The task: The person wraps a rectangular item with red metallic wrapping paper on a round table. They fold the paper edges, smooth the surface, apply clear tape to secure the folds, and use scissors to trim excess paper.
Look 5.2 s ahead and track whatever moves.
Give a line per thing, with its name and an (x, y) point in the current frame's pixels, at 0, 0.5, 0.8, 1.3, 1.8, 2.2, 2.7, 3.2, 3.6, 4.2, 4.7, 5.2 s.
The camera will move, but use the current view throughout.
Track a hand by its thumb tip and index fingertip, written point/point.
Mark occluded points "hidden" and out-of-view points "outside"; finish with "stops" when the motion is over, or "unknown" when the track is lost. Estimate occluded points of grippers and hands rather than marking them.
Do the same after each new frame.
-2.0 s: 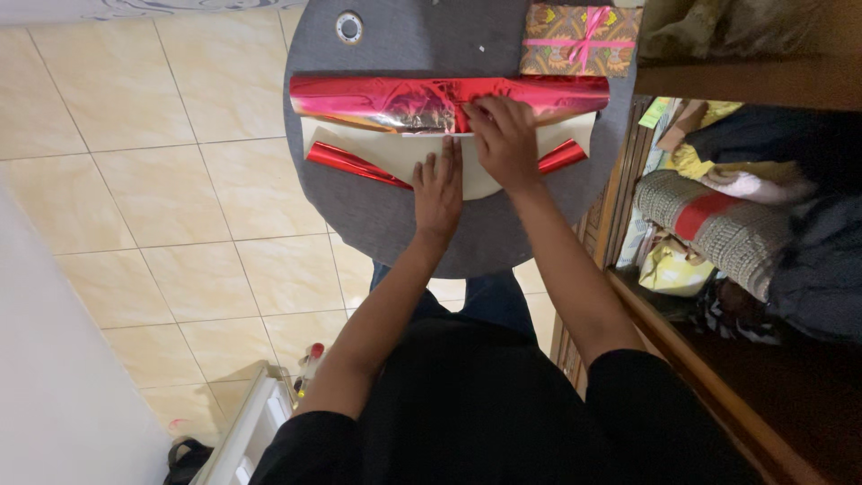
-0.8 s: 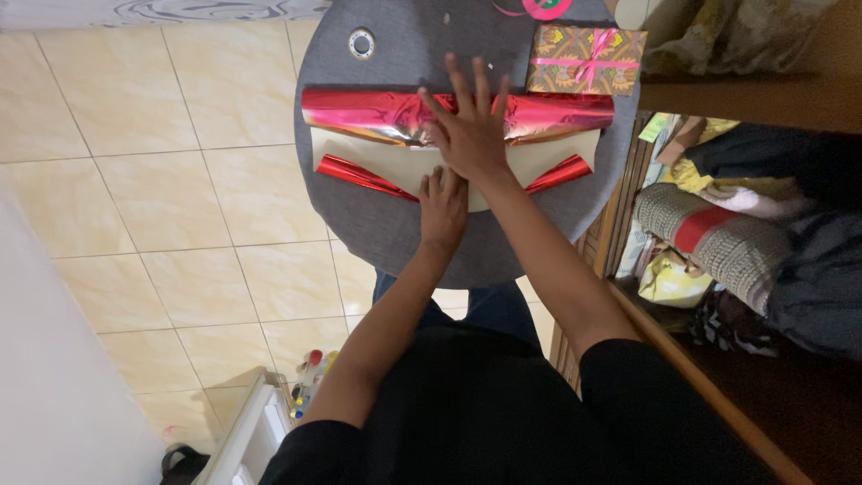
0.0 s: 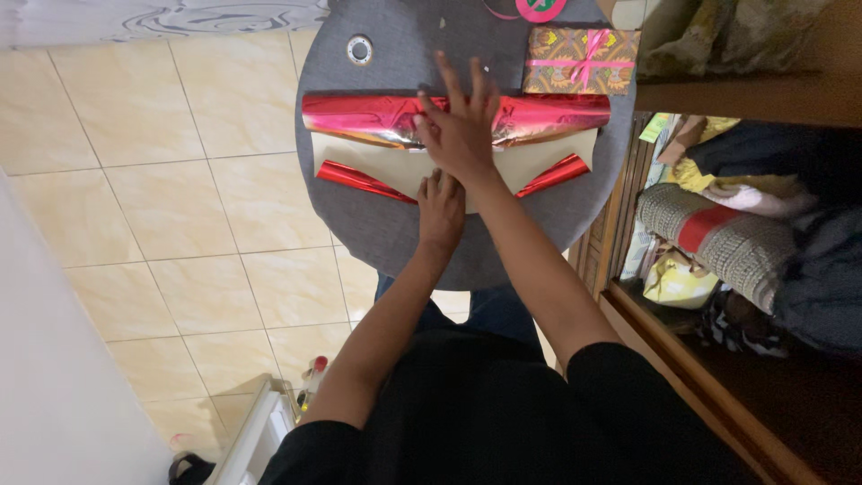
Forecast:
red metallic wrapping paper around a box: (454, 145) (451, 147) (453, 148) (453, 149) (453, 149) (457, 146) (455, 145) (453, 146) (454, 143) (455, 141) (455, 136) (456, 126)
left hand: (458, 197)/(457, 174) (451, 197)/(456, 162) (454, 197)/(458, 161) (455, 197)/(459, 162) (454, 197)/(459, 161) (455, 195)/(461, 161) (454, 195)/(460, 158) (453, 193)/(458, 157) (452, 192)/(458, 157) (468, 194)/(460, 153) (450, 198)/(445, 193) (441, 143)/(440, 130)
right hand: (417, 121)/(419, 99) (483, 116)/(484, 102) (481, 104)/(482, 105) (415, 102)/(419, 102) (422, 103)/(426, 100) (477, 102)/(481, 98) (507, 103)/(511, 102) (478, 164)/(475, 148) (484, 159)/(478, 150) (475, 222)/(480, 148) (473, 223)/(480, 142) (468, 190)/(480, 148)

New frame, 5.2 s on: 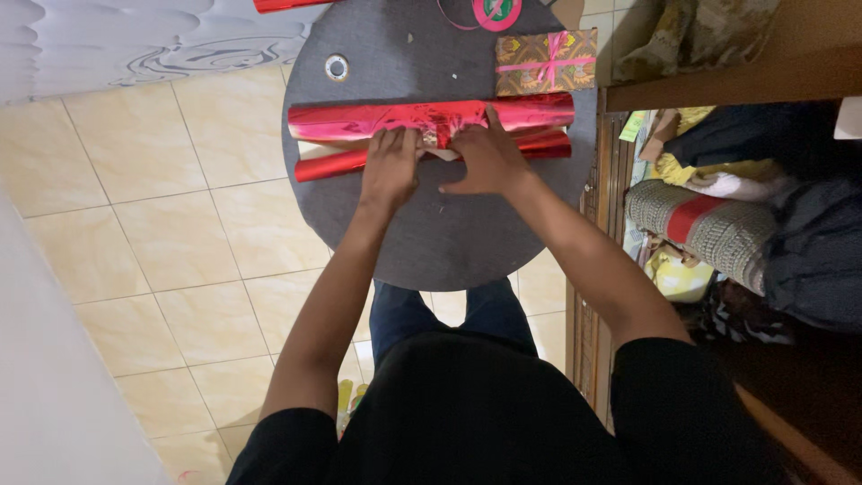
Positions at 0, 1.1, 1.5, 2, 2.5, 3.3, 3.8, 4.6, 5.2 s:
red metallic wrapping paper around a box: (431, 133) (430, 139) (431, 142) (431, 151) (435, 146) (430, 147) (432, 145) (429, 140) (428, 155)
left hand: (419, 150)/(416, 138) (422, 119)/(416, 115) (422, 122)/(421, 116) (424, 134)/(422, 130) (422, 167)/(424, 165) (421, 153)/(420, 147) (418, 152)/(418, 150) (421, 159)/(420, 158) (422, 187)/(429, 176)
right hand: (449, 193)/(457, 152) (453, 136)/(459, 111) (455, 139)/(461, 118) (456, 144)/(464, 129) (462, 165)/(461, 157) (460, 155)/(455, 143) (450, 153)/(455, 147) (449, 159)/(447, 145) (451, 192)/(442, 177)

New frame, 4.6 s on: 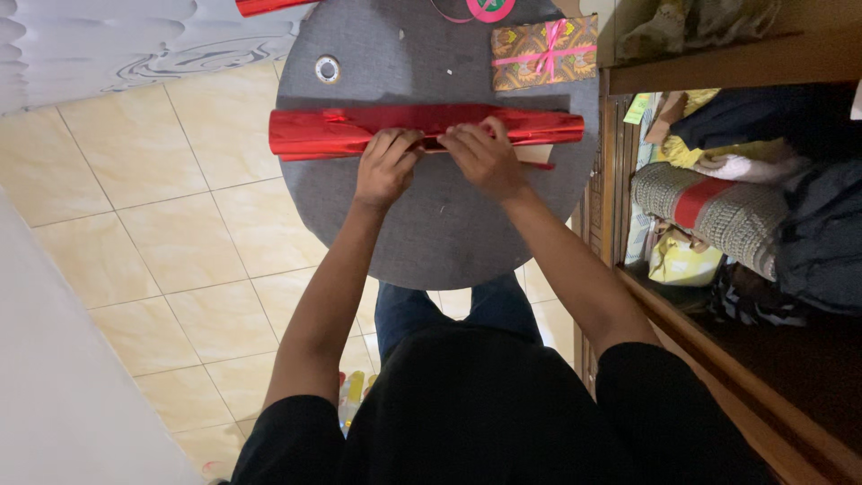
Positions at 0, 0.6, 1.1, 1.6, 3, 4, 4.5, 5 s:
red metallic wrapping paper around a box: (427, 129) (428, 145) (425, 143) (427, 143) outside stops
left hand: (419, 150)/(417, 148) (422, 178)/(428, 166) (434, 180)/(427, 172) (354, 89)/(340, 77) (490, 394)/(447, 357) unknown
right hand: (448, 148)/(445, 134) (452, 182)/(442, 167) (483, 159)/(485, 144) (460, 119)/(460, 108) (540, 300)/(573, 266) unknown

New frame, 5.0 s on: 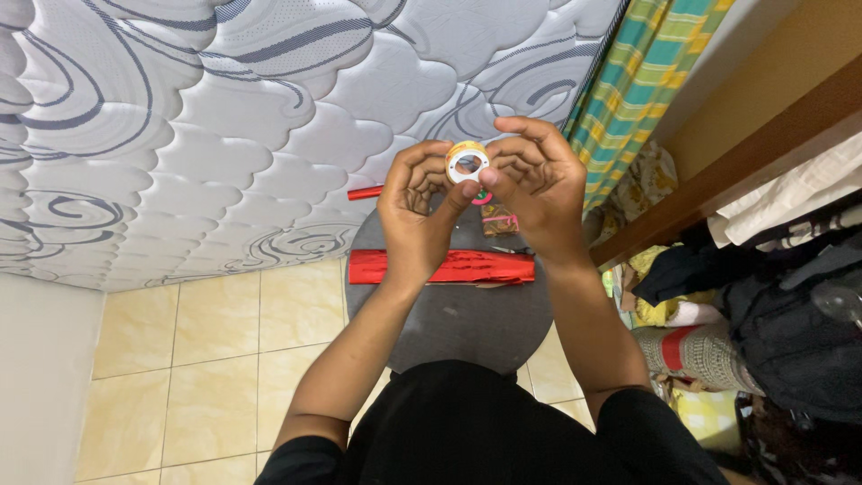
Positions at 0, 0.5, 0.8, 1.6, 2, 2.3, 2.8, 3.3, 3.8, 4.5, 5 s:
small roll of clear tape: (467, 163) (479, 178) (483, 191) (483, 193) (483, 191) (484, 190) (481, 187) (484, 166) (468, 168) (467, 188) (460, 193)
left hand: (476, 182)/(447, 146) (472, 188)/(465, 140) (486, 204)/(484, 169) (489, 217)/(479, 172) (489, 217)/(478, 170) (479, 205)/(469, 174) (461, 173)/(454, 173) (472, 187)/(464, 182) (487, 195)/(448, 167) (481, 202)/(441, 149) (465, 200)/(440, 160)
right hand: (483, 171)/(500, 121) (492, 176)/(511, 120) (493, 185)/(512, 119) (494, 186)/(517, 117) (494, 187)/(519, 118) (494, 186)/(520, 116) (491, 176)/(505, 123) (496, 161)/(495, 142) (484, 168)/(483, 158) (465, 201)/(476, 146) (459, 220)/(477, 160)

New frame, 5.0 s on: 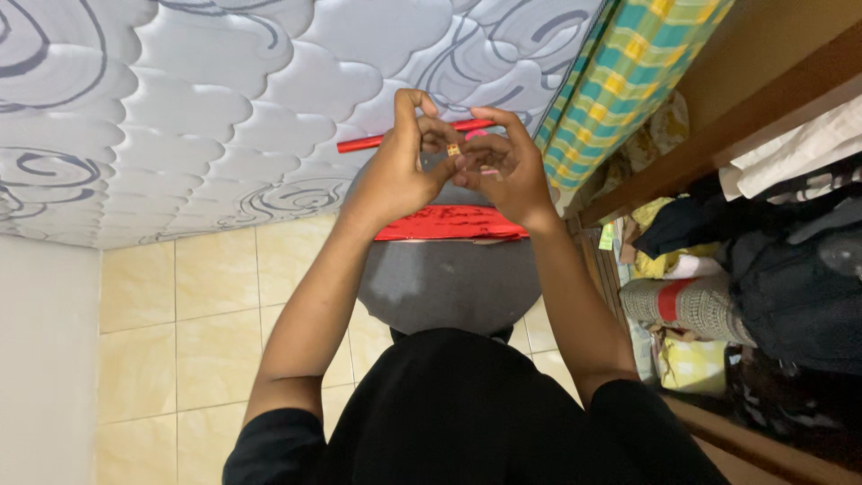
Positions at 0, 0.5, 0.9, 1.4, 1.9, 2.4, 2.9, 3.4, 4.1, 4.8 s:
small roll of clear tape: (454, 151) (442, 168) (437, 190) (436, 190) (434, 192) (437, 171) (459, 148) (475, 174) (482, 176) (481, 179)
black-handled scissors: (516, 206) (516, 206) (515, 220) (513, 220) (528, 216) (547, 190) (530, 159) (538, 164) stops
left hand: (460, 159)/(432, 112) (448, 183)/(429, 142) (437, 207)/(422, 177) (435, 210)/(420, 184) (433, 213)/(417, 184) (441, 194)/(424, 151) (468, 177)/(462, 98) (488, 191)/(493, 112) (497, 190)/(499, 116) (495, 196)/(499, 121)
right hand: (453, 181)/(474, 112) (527, 170)/(528, 150) (528, 223)/(527, 219) (531, 225)/(528, 222) (546, 234)/(543, 218) (554, 209)/(556, 199) (572, 193)/(563, 169) (582, 185)/(590, 179) (579, 183)/(595, 178) (579, 177)/(588, 179)

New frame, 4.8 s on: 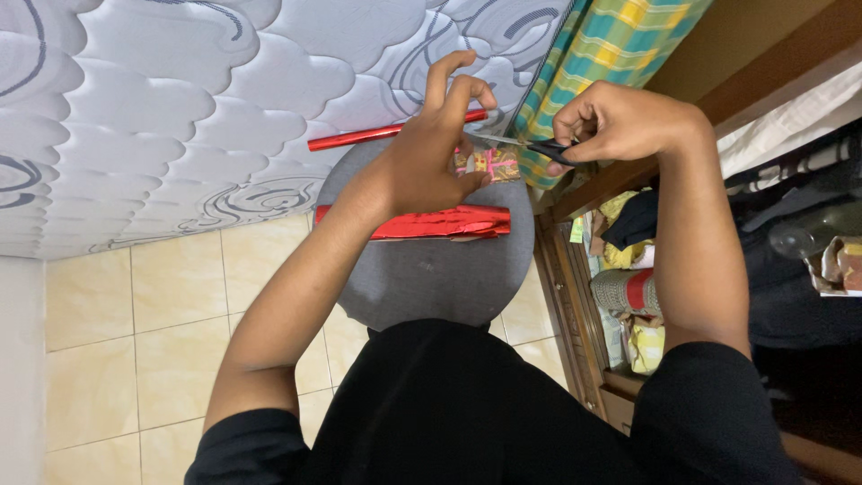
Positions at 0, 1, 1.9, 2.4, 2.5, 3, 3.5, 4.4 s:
red metallic wrapping paper around a box: (416, 222) (416, 222) (416, 222) (416, 222) (416, 222) (416, 222) (419, 223) (418, 241)
small roll of clear tape: (475, 162) (379, 202) stops
black-handled scissors: (528, 144) (489, 281) (474, 277) stops
left hand: (484, 180)/(488, 100) (378, 205)/(371, 172) (402, 223)/(406, 195) (409, 220)/(415, 196) (408, 220)/(415, 195) (413, 224)/(415, 198) (406, 267)/(408, 267) (408, 278)/(398, 276)
right hand: (565, 158)/(574, 160) (505, 277)/(502, 269) (450, 223)/(454, 211) (441, 199)/(448, 178) (441, 197)/(449, 178) (448, 201)/(460, 180) (441, 244)/(444, 199) (429, 255)/(408, 208)

